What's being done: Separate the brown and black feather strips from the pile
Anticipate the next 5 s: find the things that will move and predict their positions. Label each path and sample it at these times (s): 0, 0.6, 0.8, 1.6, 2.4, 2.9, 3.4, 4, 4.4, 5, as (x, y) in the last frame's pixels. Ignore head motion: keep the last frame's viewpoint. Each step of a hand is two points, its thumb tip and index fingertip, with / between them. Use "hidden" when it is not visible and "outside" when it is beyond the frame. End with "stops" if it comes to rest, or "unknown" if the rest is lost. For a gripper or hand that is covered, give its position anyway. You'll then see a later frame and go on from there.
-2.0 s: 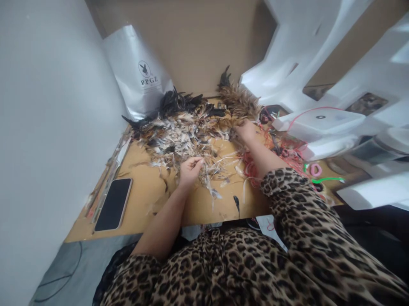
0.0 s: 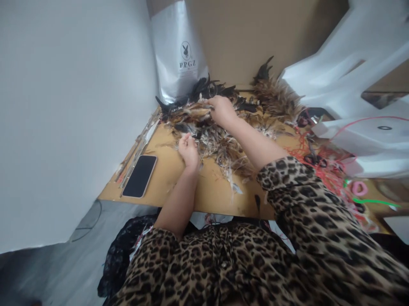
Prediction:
left hand: (191, 136)/(190, 135) (199, 137)/(196, 135) (193, 136)/(192, 132) (213, 142)/(211, 149) (220, 143)/(220, 149) (219, 147)/(217, 151) (221, 149)/(220, 152) (222, 149)/(220, 152) (217, 146)/(215, 148) (222, 151)/(220, 148)
right hand: (211, 108)/(206, 105) (230, 138)/(228, 129) (230, 141)/(227, 141) (228, 143)/(229, 145) (224, 147)/(221, 146) (229, 141)/(227, 142) (226, 152)/(224, 153) (228, 146)/(225, 148) (223, 152)/(223, 154) (229, 143)/(232, 148)

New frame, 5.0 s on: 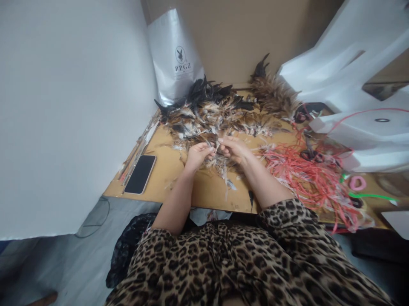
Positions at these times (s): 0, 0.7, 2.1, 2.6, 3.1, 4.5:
small bunch of brown feathers: (208, 141) (213, 146) (214, 143) (208, 140) (212, 138) (198, 136)
left hand: (214, 149)/(213, 145) (216, 155)/(214, 153) (217, 152)/(219, 152) (210, 145)/(212, 145) (213, 148)/(213, 149) (200, 141)/(200, 141)
right hand: (220, 140)/(224, 145) (219, 145)/(221, 148) (217, 140)/(219, 145) (215, 140)/(209, 140) (212, 144)/(210, 149) (215, 150)/(214, 150)

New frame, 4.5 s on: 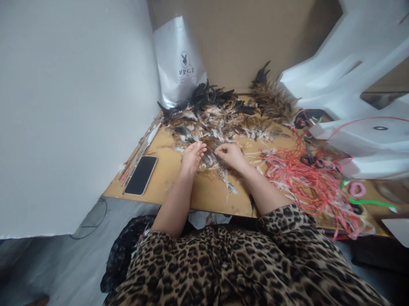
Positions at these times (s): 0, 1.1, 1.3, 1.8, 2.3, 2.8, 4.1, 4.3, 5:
small bunch of brown feathers: (200, 139) (211, 142) (213, 141) (211, 140) (206, 140) (209, 142) (215, 143) (206, 140) (200, 138)
left hand: (202, 144)/(202, 143) (213, 149)/(214, 150) (215, 150)/(216, 151) (213, 150)/(213, 150) (206, 146)/(207, 145) (211, 151)/(212, 153) (217, 153)/(217, 156) (208, 147)/(208, 149) (202, 145)/(201, 145)
right hand: (217, 153)/(215, 153) (217, 145)/(218, 147) (215, 146)/(217, 147) (224, 138)/(222, 144) (222, 143)/(218, 153) (216, 155)/(219, 160) (219, 142)/(221, 146) (235, 133)/(237, 137) (218, 151)/(219, 151)

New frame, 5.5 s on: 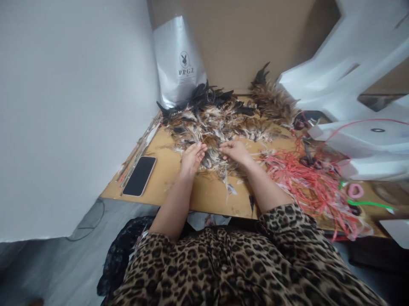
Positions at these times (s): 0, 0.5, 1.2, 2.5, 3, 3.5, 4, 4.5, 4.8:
small bunch of brown feathers: (199, 138) (202, 138) (209, 142) (211, 142) (213, 142) (211, 142) (212, 144) stops
left hand: (201, 145)/(200, 145) (204, 145)/(204, 145) (211, 149)/(211, 150) (214, 149)/(212, 150) (215, 151)/(215, 151) (214, 151)/(214, 151) (216, 154)/(216, 154) (215, 154)/(216, 157) (217, 154)/(216, 157)
right hand: (218, 150)/(219, 148) (218, 148)/(219, 150) (216, 147)/(217, 149) (214, 152)/(217, 153) (216, 148)/(218, 149) (216, 145)/(215, 148) (214, 150)/(215, 152) (214, 150)/(217, 153) (219, 144)/(219, 138)

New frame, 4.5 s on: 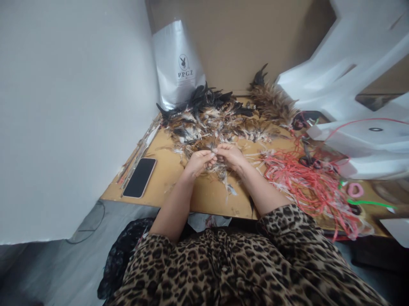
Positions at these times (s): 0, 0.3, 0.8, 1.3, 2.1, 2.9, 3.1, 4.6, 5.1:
small bunch of brown feathers: (213, 144) (212, 147) (215, 147) (215, 146) (212, 142) (199, 135) (198, 135) (211, 142) (216, 141)
left hand: (215, 155)/(215, 158) (216, 155)/(215, 158) (217, 156)/(217, 160) (214, 155)/(213, 155) (212, 151)/(214, 152) (204, 146)/(204, 146) (201, 145)/(201, 144) (214, 152)/(213, 153) (215, 153)/(216, 155)
right hand: (214, 150)/(217, 154) (218, 145)/(218, 138) (229, 135)/(229, 136) (222, 140)/(223, 141) (216, 146)/(218, 148) (218, 145)/(219, 147) (216, 149)/(217, 151) stops

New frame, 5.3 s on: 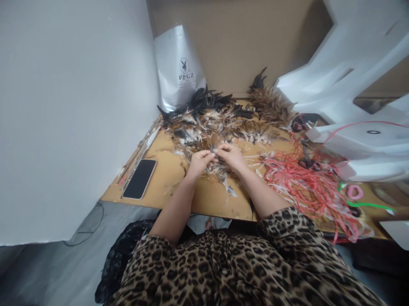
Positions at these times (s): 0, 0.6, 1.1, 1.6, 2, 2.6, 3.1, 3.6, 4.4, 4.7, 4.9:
right hand: (215, 150)/(216, 152) (221, 169)/(217, 168) (216, 174)/(216, 176) (224, 149)/(227, 150) (216, 152)/(218, 153) (217, 151)/(221, 153) (216, 152)/(220, 154) (217, 152)/(220, 155) (219, 154)/(221, 157) (217, 155)/(218, 158) (220, 153)/(220, 156)

